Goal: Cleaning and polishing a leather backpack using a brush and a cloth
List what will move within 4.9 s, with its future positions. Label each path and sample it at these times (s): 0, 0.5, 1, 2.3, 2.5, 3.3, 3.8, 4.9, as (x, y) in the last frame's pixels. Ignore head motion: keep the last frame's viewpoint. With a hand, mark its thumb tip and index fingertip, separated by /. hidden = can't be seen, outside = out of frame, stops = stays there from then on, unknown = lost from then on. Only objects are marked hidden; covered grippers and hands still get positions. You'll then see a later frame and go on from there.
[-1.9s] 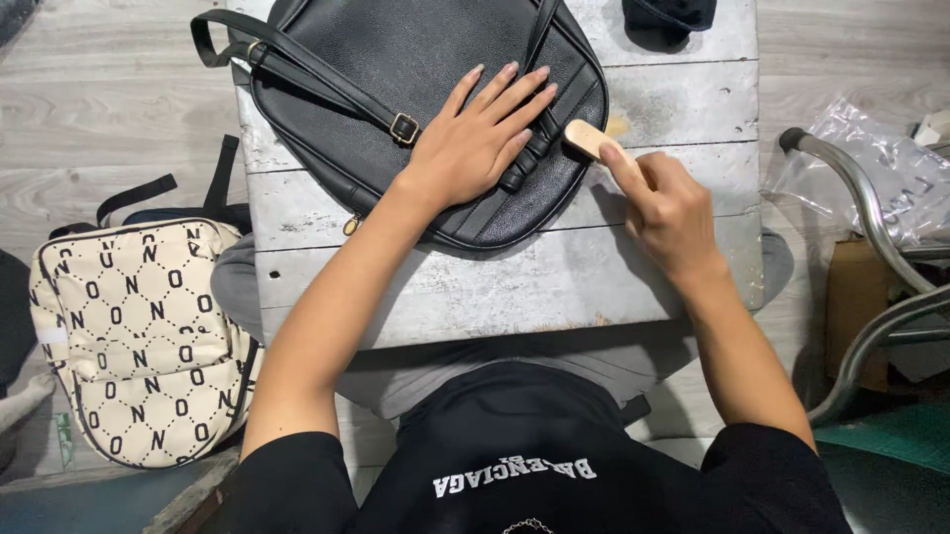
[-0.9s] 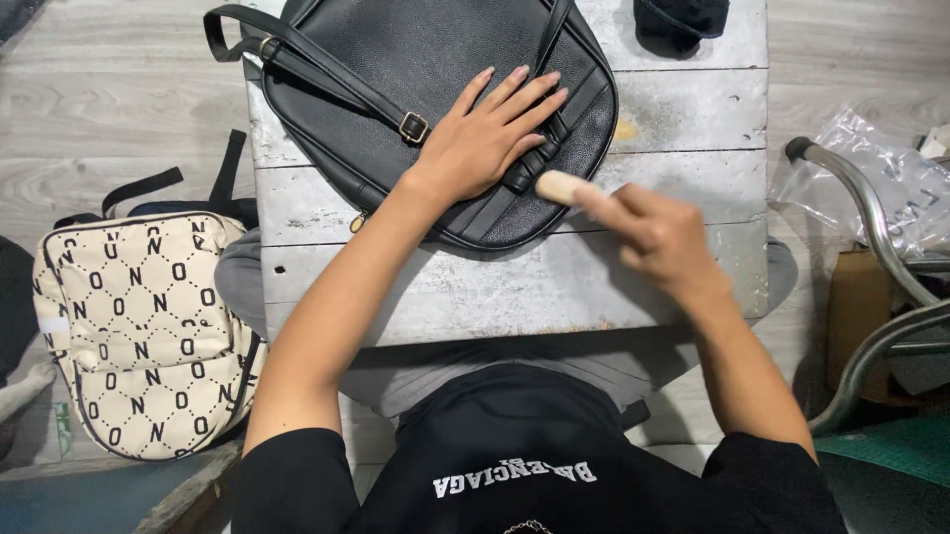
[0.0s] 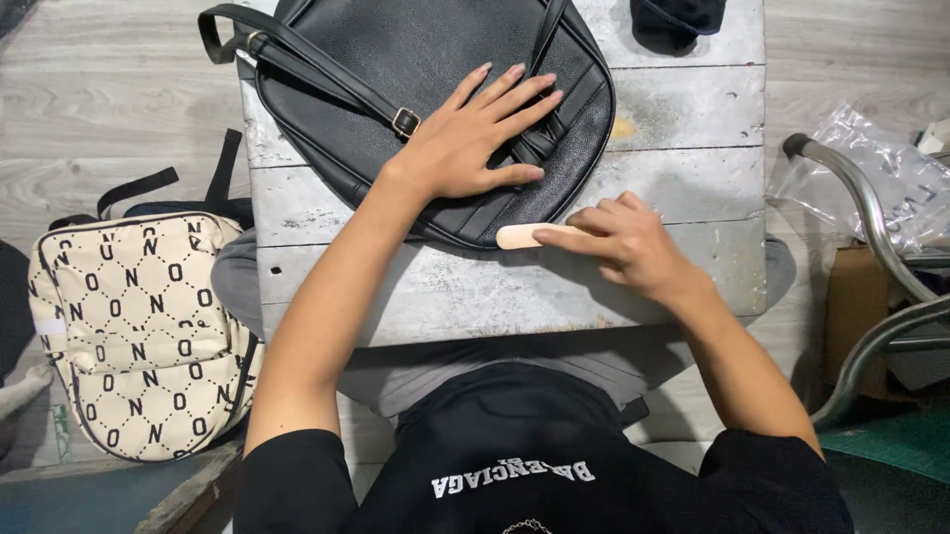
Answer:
wooden-handled brush: (537, 237) (586, 182) (592, 161) (593, 151) (562, 200) (586, 136) (561, 173) (619, 120)
left hand: (543, 177)/(560, 95) (541, 171)/(565, 105) (540, 166)/(571, 116) (534, 155)/(563, 107) stops
right hand: (578, 233)/(549, 224) (616, 195)/(591, 178) (630, 167)/(595, 161) (654, 157)/(597, 148) (622, 179)/(572, 183) (625, 120)/(592, 120) (588, 150)/(579, 144) (639, 156)/(630, 114)

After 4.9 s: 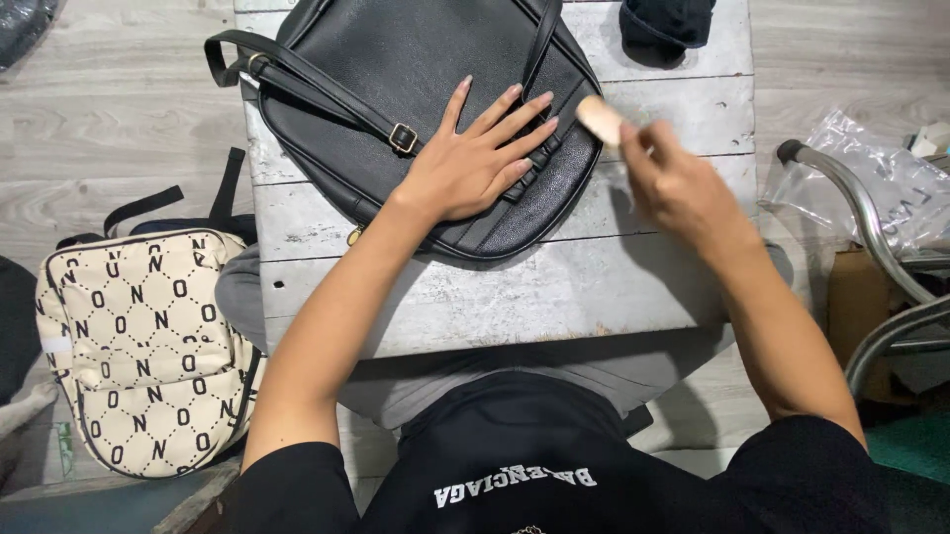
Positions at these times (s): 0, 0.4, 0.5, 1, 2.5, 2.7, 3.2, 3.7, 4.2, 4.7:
wooden-handled brush: (612, 131) (606, 135) (623, 109) (602, 149) (609, 131) (621, 119) (614, 122) (604, 154) (597, 168) (560, 216)
right hand: (632, 165)/(622, 125) (631, 161)/(624, 125) (637, 149)/(632, 114) (630, 174)/(620, 138) (625, 167)/(622, 132) (631, 161)/(629, 125) (631, 158)/(627, 124) (624, 179)/(615, 152) (619, 202)/(611, 168) (587, 250)/(573, 217)

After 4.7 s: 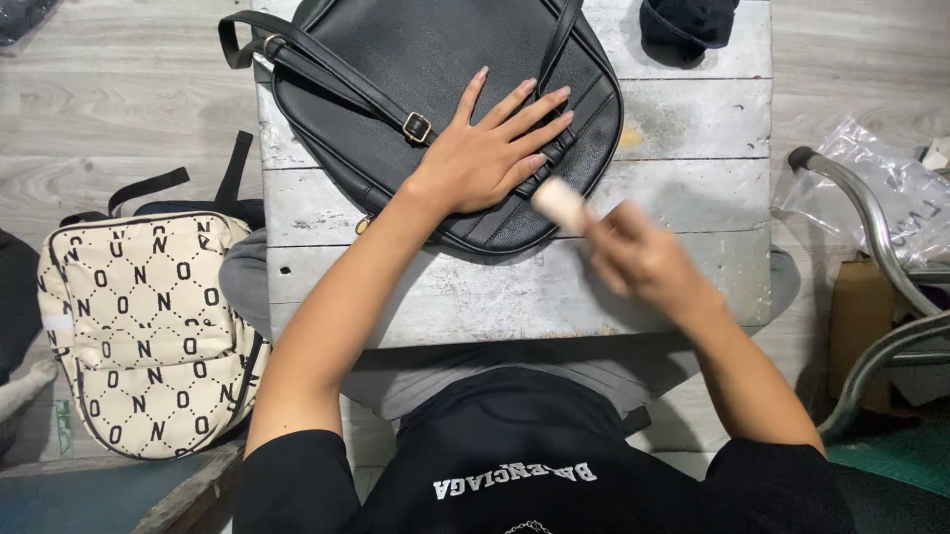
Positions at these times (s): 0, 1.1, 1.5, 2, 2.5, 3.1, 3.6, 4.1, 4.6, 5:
wooden-handled brush: (572, 214) (575, 205) (608, 170) (571, 208) (611, 159) (608, 166) (565, 218) (590, 179) (557, 217) (516, 262)
left hand: (542, 160)/(571, 112) (544, 184)/(575, 129) (539, 179)/(567, 127) stops
right hand: (597, 249)/(585, 215) (600, 242)/(582, 205) (616, 208)/(615, 169) (602, 231)/(581, 194) (621, 206)/(610, 164) (624, 204)/(608, 172) (596, 232)/(577, 204) (618, 208)/(598, 182) (578, 242)/(564, 212) (544, 272)/(531, 242)

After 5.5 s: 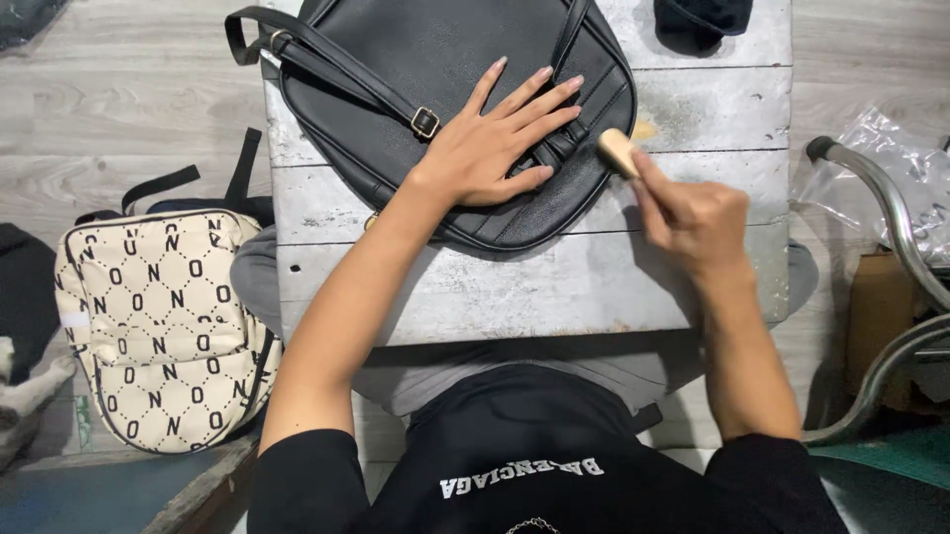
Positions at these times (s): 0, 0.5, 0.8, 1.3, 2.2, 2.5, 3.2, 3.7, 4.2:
black leather backpack: (457, 101) (457, 101) (457, 101) (457, 101) (457, 101) (460, 99) (466, 79) (353, 38) (389, 60)
wooden-handled brush: (628, 160) (612, 158) (634, 131) (630, 138) (719, 29) (720, 32) (726, 33) (726, 27) (727, 25)
left hand: (553, 172)/(579, 106) (554, 172)/(578, 101) (554, 173)/(578, 99) (552, 174)/(577, 102) (616, 284)/(644, 264) (561, 221)/(567, 166) (582, 180)/(591, 152) outside (291, 125)/(214, 101)
right hand: (629, 198)/(634, 186) (642, 172)/(630, 149) (650, 151)/(644, 123) (662, 145)/(651, 114) (722, 60)/(707, 72) (726, 59)/(710, 73) (733, 57)/(714, 72) stops

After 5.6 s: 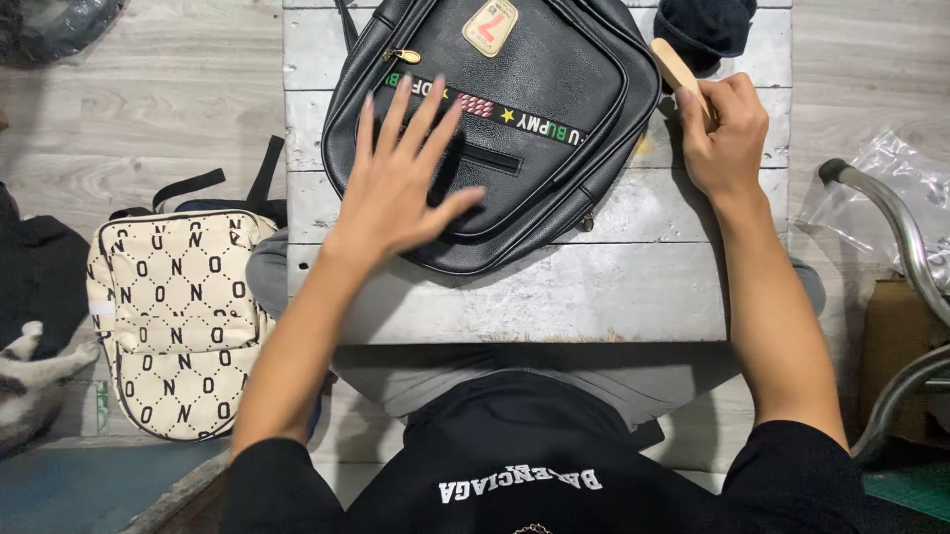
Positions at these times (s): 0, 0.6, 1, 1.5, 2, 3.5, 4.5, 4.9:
black leather backpack: (490, 111) (494, 114) (492, 117) (494, 116) (515, 114) (506, 119) stops
wooden-handled brush: (680, 74) (685, 65) (689, 65) (699, 58) (715, 52) (488, 216) (431, 174) (444, 184)
left hand: (487, 195)/(465, 103) (585, 203)/(596, 120) (508, 281)/(534, 188) (527, 246)/(539, 203) (562, 239)/(599, 206) (424, 123)/(421, 70) (405, 105)/(421, 78) (406, 105)/(422, 76)
right hand: (683, 89)/(689, 95) (695, 83)/(695, 94) (697, 82)/(697, 94) (710, 78)/(706, 87) (720, 77)/(727, 55) (514, 232)/(495, 205) (453, 190)/(434, 153) (468, 197)/(445, 161)

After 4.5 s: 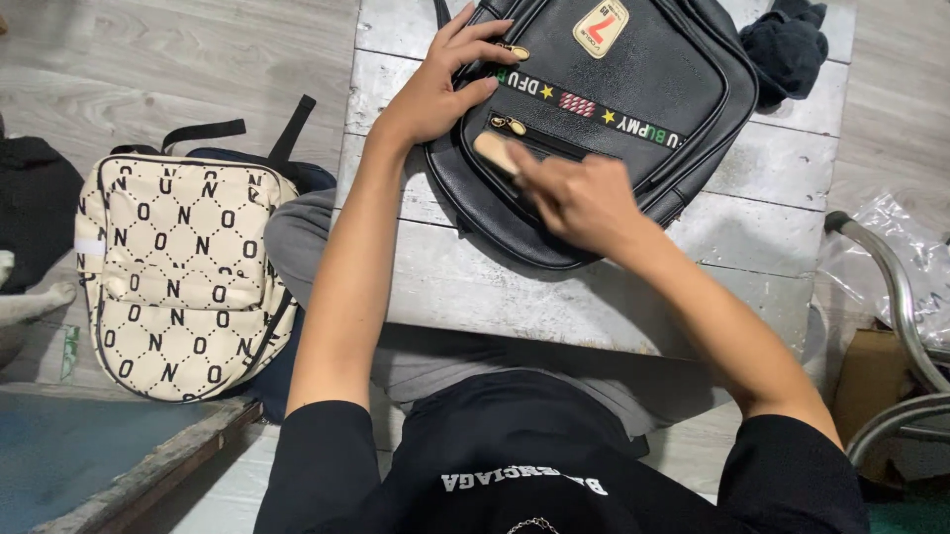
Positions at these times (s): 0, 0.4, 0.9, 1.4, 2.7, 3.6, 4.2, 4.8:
wooden-handled brush: (508, 160) (518, 172) (538, 185) (550, 177) (622, 182) (684, 118) (662, 116) (673, 99)
right hand: (526, 180)/(516, 140) (539, 190)/(524, 149) (561, 197)/(547, 161) (563, 201)/(560, 166) (631, 209)/(627, 175) (691, 143)/(688, 111) (682, 132)/(678, 103) (669, 142)/(667, 102)

